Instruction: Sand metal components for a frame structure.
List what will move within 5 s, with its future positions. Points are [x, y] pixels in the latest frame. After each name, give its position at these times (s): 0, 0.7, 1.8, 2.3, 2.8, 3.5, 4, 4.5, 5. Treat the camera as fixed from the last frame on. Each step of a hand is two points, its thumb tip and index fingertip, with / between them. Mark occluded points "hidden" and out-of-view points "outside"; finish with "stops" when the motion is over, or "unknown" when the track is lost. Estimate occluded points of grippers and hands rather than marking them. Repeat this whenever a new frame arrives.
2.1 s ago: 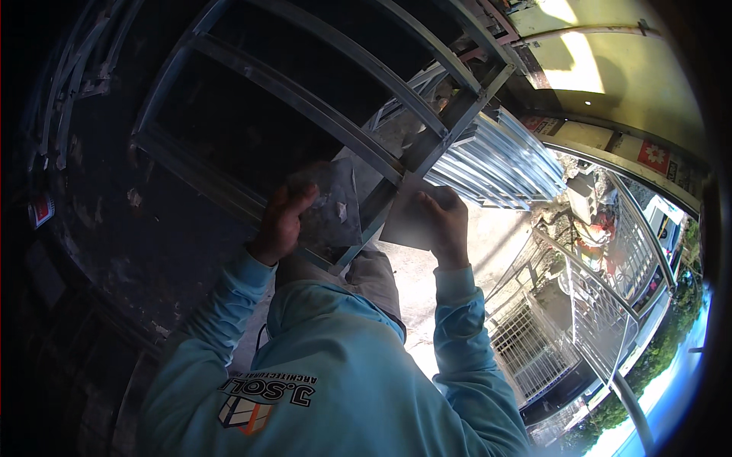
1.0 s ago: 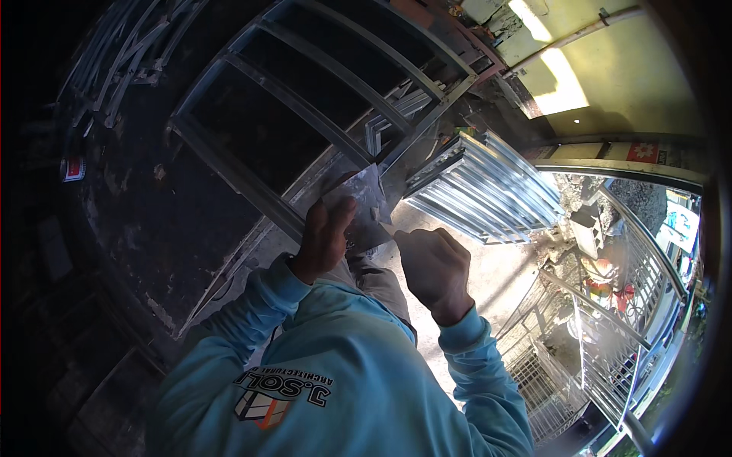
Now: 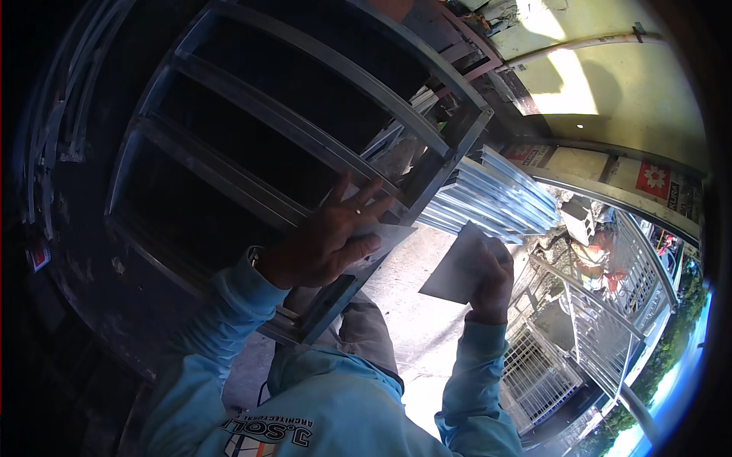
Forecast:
putty-smeared metal scraper plate: [377, 242] [273, 230] [369, 325] [323, 244] [318, 253] [417, 317] [519, 360] [503, 341] [465, 272]
clean metal scraper plate: [455, 266] [410, 252] [436, 320] [465, 195] [452, 238] [468, 316] [555, 330] [541, 329] [516, 278]
left hand: [373, 241]/[388, 213] [241, 210]/[263, 191] [353, 300]/[378, 268] [303, 241]/[312, 223] [290, 246]/[302, 224] [392, 319]/[409, 289] [514, 371]/[520, 340] [496, 330]/[510, 301] [453, 281]/[462, 257]
right hand: [481, 244]/[476, 240] [421, 234]/[419, 236] [433, 300]/[434, 296] [450, 168]/[445, 169] [431, 217]/[431, 203] [474, 325]/[465, 334] [539, 346]/[552, 346] [543, 320]/[533, 298] [513, 295]/[512, 287]

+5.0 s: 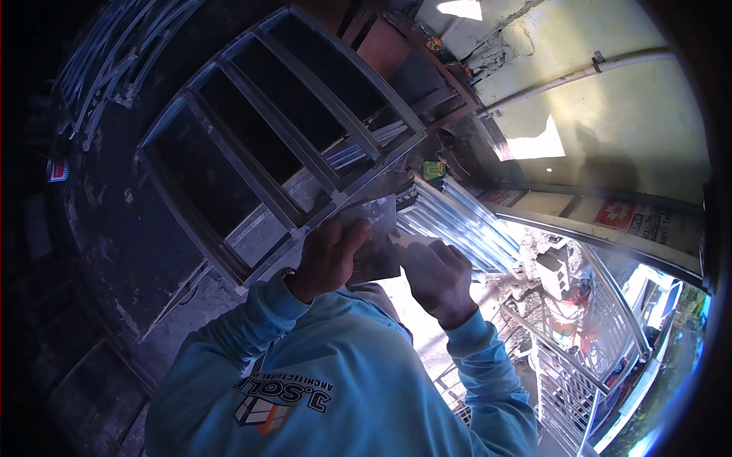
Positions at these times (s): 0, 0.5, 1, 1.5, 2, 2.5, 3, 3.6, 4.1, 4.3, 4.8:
putty-smeared metal scraper plate: [371, 238] [290, 153] [295, 147] [294, 143] [367, 235] [391, 233] [343, 114] [346, 118] [345, 118] [357, 126] [393, 185]
clean metal scraper plate: [409, 246] [395, 201] [399, 197] [403, 198] [427, 268] [428, 210] [429, 176] [441, 169] [440, 169] [456, 181] [446, 230]
left hand: [360, 243]/[368, 224] [278, 152]/[285, 134] [281, 150]/[292, 129] [282, 133]/[292, 140] [359, 213]/[371, 207] [388, 230]/[393, 211] [337, 106]/[340, 111] [335, 121]/[345, 104] [337, 106]/[339, 104] [347, 115]/[354, 119] [380, 166]/[391, 161]
right hand: [408, 262]/[404, 251] [408, 180]/[407, 176] [408, 175]/[411, 174] [414, 179]/[420, 177] [418, 249]/[429, 243] [432, 230]/[430, 223] [440, 157]/[438, 154] [444, 150]/[445, 152] [446, 150]/[449, 154] [465, 160]/[463, 160] [446, 216]/[450, 213]

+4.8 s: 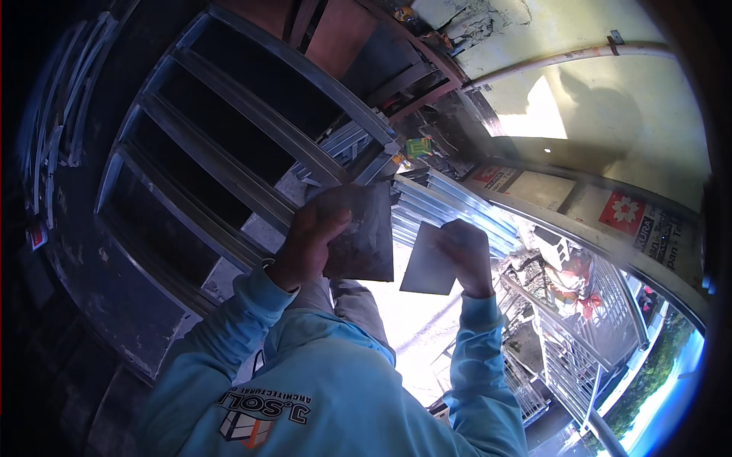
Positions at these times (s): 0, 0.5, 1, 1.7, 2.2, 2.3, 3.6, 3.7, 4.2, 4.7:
putty-smeared metal scraper plate: [360, 231] [365, 239] [283, 167] [292, 159] [354, 224] [355, 225] [323, 339] [296, 353] [298, 427] [255, 456]
clean metal scraper plate: [430, 260] [401, 230] [413, 182] [407, 184] [405, 243] [416, 248] [433, 313] [406, 357] [326, 407] [260, 452]
left hand: [340, 212]/[356, 195] [362, 235]/[368, 210] [270, 154]/[277, 159] [281, 144]/[287, 149] [338, 195]/[353, 188] [342, 201]/[358, 190] [311, 343]/[335, 336] [302, 348]/[330, 346] [287, 437]/[287, 412] [238, 453]/[229, 443]
right hand: [429, 244]/[434, 238] [402, 249]/[398, 242] [419, 158]/[417, 158] [416, 158]/[418, 162] [405, 212]/[410, 212] [402, 219]/[409, 219] [436, 311]/[441, 303] [409, 357]/[415, 361] [341, 410]/[322, 404] [223, 443]/[215, 438]

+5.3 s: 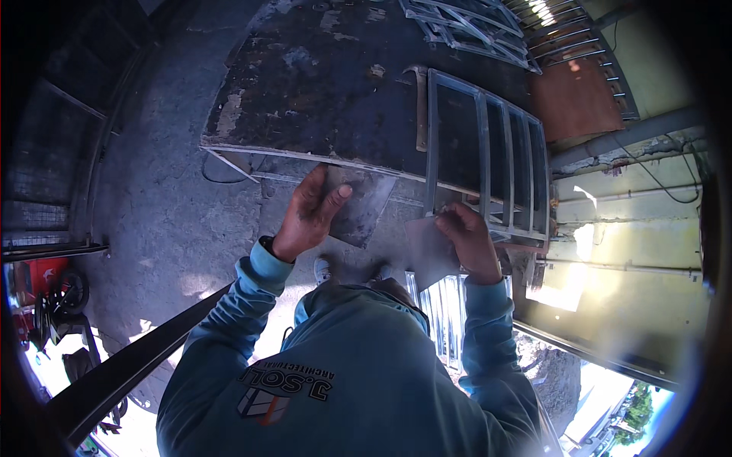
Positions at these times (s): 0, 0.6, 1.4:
putty-smeared metal scraper plate: [357, 206] [393, 212] [348, 176]
clean metal scraper plate: [433, 250] [427, 192] [383, 154]
left hand: [346, 185]/[349, 164] [386, 207]/[378, 188] [335, 158]/[334, 152]
right hand: [439, 217]/[441, 220] [422, 149]/[419, 157] [393, 163]/[389, 149]

